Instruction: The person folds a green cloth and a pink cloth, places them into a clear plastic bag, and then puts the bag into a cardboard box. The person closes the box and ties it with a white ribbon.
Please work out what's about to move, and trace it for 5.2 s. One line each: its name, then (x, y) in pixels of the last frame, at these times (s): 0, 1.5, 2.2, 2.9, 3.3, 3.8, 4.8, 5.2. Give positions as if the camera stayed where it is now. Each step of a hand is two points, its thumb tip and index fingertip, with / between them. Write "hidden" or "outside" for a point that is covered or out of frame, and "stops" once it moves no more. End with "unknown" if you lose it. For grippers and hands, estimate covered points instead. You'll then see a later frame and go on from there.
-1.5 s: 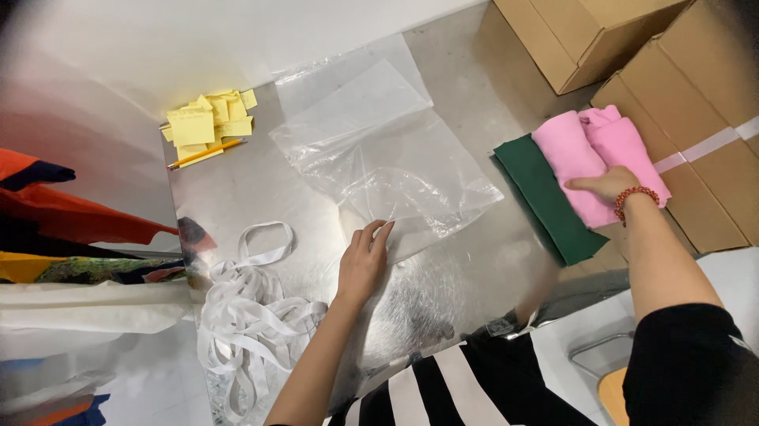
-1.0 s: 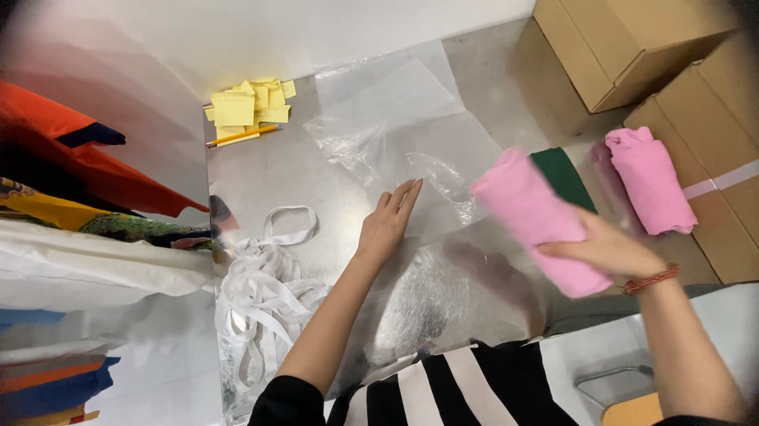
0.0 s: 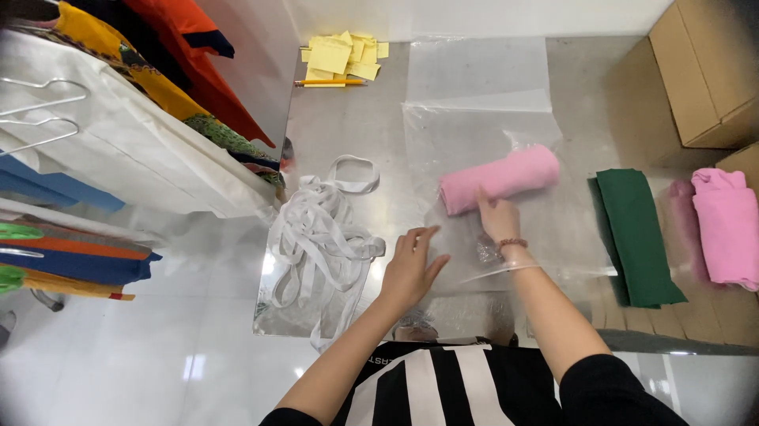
rolled pink cloth: (499, 179) (492, 87) (486, 110) stops
folded dark green cloth: (636, 238) (636, 238) (636, 238) (635, 233) (632, 247) (650, 256) (592, 290) (529, 253)
clear plastic zip bag: (498, 195) (499, 158) (496, 186) (494, 202) (494, 202) (489, 199) (490, 189) (503, 195)
left hand: (447, 260)/(439, 232) (455, 232)/(436, 212) (431, 239)/(410, 214) (420, 261)/(411, 232) (443, 275)/(434, 239) (452, 289)/(450, 281) (442, 247)/(488, 220) (460, 249)/(500, 230)
right hand: (476, 185)/(480, 212) (473, 131)/(473, 97) (572, 263)/(560, 259) (631, 240)/(660, 247) (619, 255)/(646, 258) (650, 261)/(676, 263) (594, 304)/(574, 277) (519, 232)/(509, 237)

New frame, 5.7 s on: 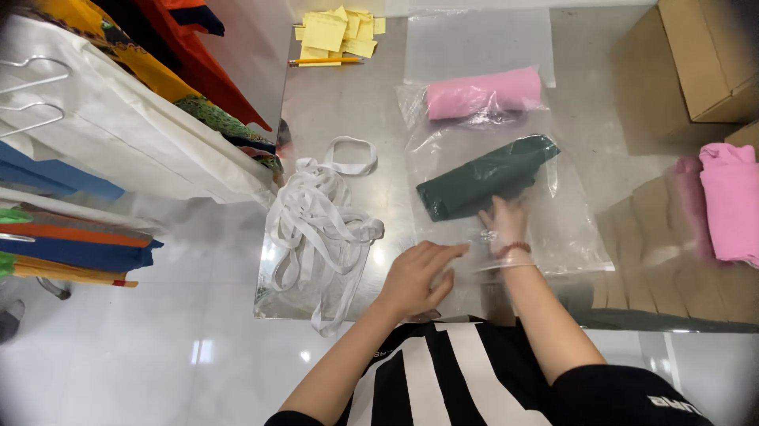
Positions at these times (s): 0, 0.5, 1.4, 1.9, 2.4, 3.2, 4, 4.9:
folded dark green cloth: (487, 178) (488, 177) (481, 132) (481, 141) (472, 140) stops
clear plastic zip bag: (498, 178) (496, 179) (495, 173) (498, 174) (494, 177) (478, 189) (471, 189) (471, 189)
left hand: (450, 266)/(465, 244) (429, 241)/(403, 214) (425, 243)/(404, 215) (424, 244)/(405, 216) (422, 244)/(405, 216) (408, 210)/(402, 174) (453, 142)/(437, 112) (449, 248)/(446, 221)
right hand: (489, 192)/(525, 192) (472, 217)/(471, 190) (478, 150)/(475, 131) (467, 174)/(473, 163) (502, 193)/(523, 174) (533, 162)/(535, 149) (478, 122)/(498, 94) (455, 273)/(458, 243)

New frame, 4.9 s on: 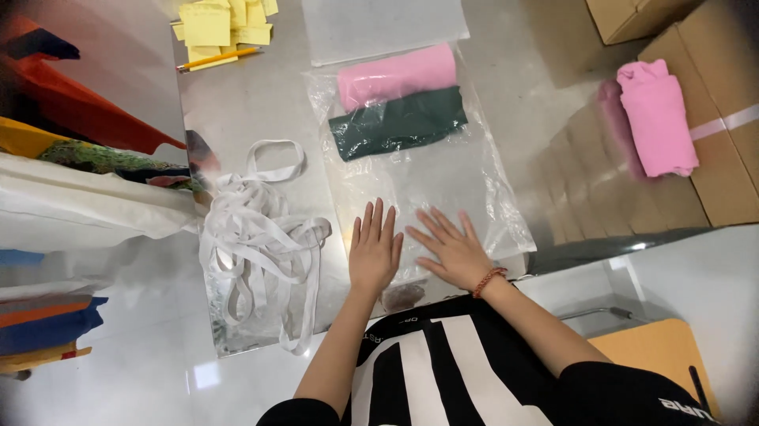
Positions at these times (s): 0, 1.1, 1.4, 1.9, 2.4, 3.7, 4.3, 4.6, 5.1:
rolled pink cloth: (397, 76) (397, 76) (397, 76) (397, 76) (397, 76) (397, 76) (400, 47) (416, 118) (420, 120)
folded dark green cloth: (397, 123) (397, 123) (397, 123) (397, 123) (397, 123) (397, 123) (399, 64) (413, 162) (416, 164)
clear plastic zip bag: (413, 166) (409, 168) (410, 165) (413, 167) (419, 158) (417, 141) (407, 74) (415, 153) (419, 153)
left hand: (402, 234)/(393, 207) (519, 213)/(515, 210) (524, 205)/(514, 210) (513, 218)/(501, 225) (373, 263)/(366, 267) (312, 127)/(315, 130) (296, 92)/(299, 104) (337, 201)/(333, 207) (341, 196)/(336, 200)
right hand: (413, 258)/(410, 226) (525, 210)/(520, 209) (527, 204)/(519, 209) (534, 194)/(529, 201) (547, 174)/(537, 182) (501, 82)/(503, 91) (520, 62)/(518, 74) (507, 165)/(504, 176) (504, 172)/(502, 178)

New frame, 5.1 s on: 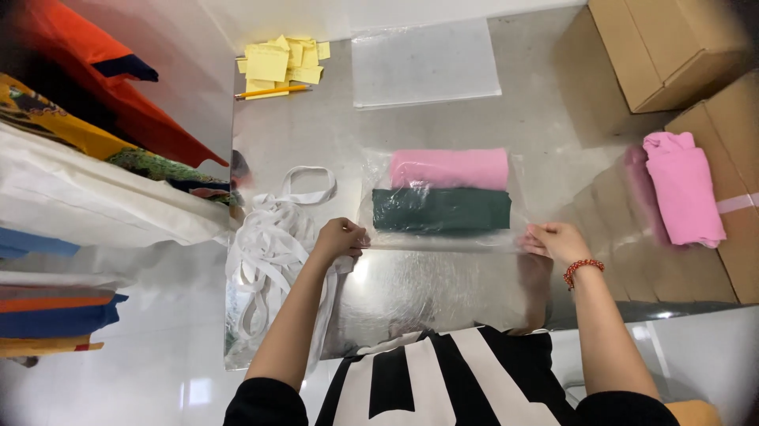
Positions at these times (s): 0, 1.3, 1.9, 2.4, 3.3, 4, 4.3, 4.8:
rolled pink cloth: (449, 168) (538, 222) stops
folded dark green cloth: (441, 209) (522, 266) stops
clear plastic zip bag: (445, 199) (521, 252) (529, 250) stops
brown cardboard mailer box: (676, 41) (676, 41) (676, 41) outside (559, 41) (500, 126) (509, 138) (496, 100)
left hand: (366, 233)/(361, 235) (439, 274)/(431, 277) (606, 126)/(597, 131) (699, 40)/(654, 66) (522, 72)/(487, 94) (414, 148)/(396, 155) (403, 154)/(391, 164) (383, 148)/(390, 149)
right hand: (528, 228)/(526, 233) (641, 275)/(647, 274) (699, 101)/(680, 102) (700, 75)/(685, 77) (644, 108)/(628, 110) (566, 184)/(558, 195) (582, 192)/(583, 203) outside

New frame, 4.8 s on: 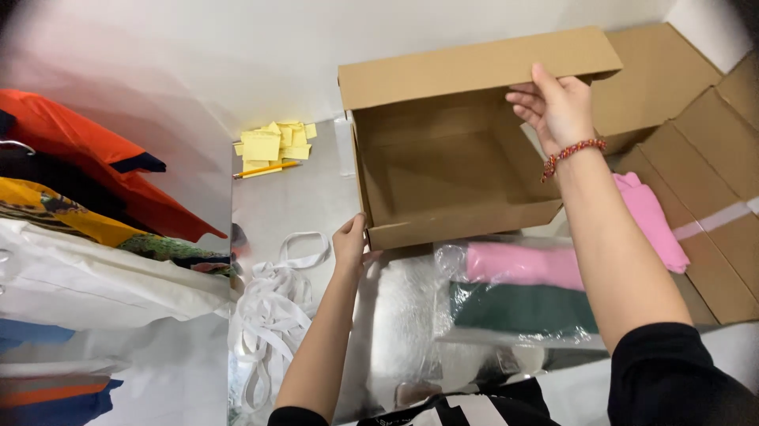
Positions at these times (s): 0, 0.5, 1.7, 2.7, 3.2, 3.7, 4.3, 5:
rolled pink cloth: (528, 264) (528, 264) (518, 268) (516, 280) (532, 231) (441, 143) (432, 172) (432, 172)
folded dark green cloth: (522, 309) (522, 309) (507, 311) (501, 324) (522, 285) (441, 183) (430, 206) (430, 206)
clear plastic zip bag: (519, 292) (519, 292) (508, 294) (505, 306) (519, 266) (435, 171) (430, 192) (430, 192)
brown cardboard mailer box: (457, 166) (431, 154) (430, 183) (430, 183) (430, 183) (430, 183) (425, 164) (431, 184)
left hand: (364, 214)/(370, 214) (347, 228)/(345, 218) (442, 276)/(430, 260) (443, 280)/(438, 284) (428, 248)/(419, 259) (357, 164)/(354, 168) (351, 217)/(344, 200) (346, 219)/(344, 213)
right hand: (533, 65)/(529, 83) (449, 19)/(445, 19) (588, 304)/(589, 315) (590, 323)/(592, 326) (631, 264)/(633, 268) (504, 144)/(507, 147) (495, 46)/(512, 44) (539, 124)/(542, 135)

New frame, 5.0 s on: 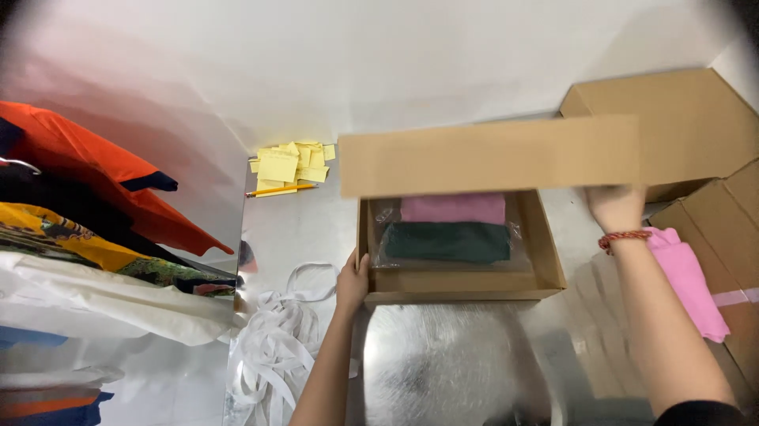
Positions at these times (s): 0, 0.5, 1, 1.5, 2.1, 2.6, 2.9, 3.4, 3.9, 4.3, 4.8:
brown cardboard mailer box: (460, 225) (469, 244) (456, 242) (457, 235) (469, 231) (547, 263) (541, 266) (561, 267) (544, 247) (544, 287) (506, 289)
left hand: (366, 254)/(363, 245) (344, 266)/(358, 262) (378, 273)/(359, 264) (357, 228)/(364, 224) (353, 221)/(359, 208) (371, 207)/(394, 207) (362, 203)/(396, 197) (380, 193)/(416, 180) (386, 228)/(375, 195) (360, 240)/(369, 212) (388, 286)/(397, 276)
right hand: (585, 171)/(587, 182) (604, 306)/(620, 258) (575, 327)/(567, 281) (558, 231)/(546, 240) (577, 210)/(568, 198) (708, 267)/(675, 268) (744, 241)/(704, 250) outside/(733, 195) (758, 271)/(733, 237) outside/(722, 258) (626, 295)/(619, 283)

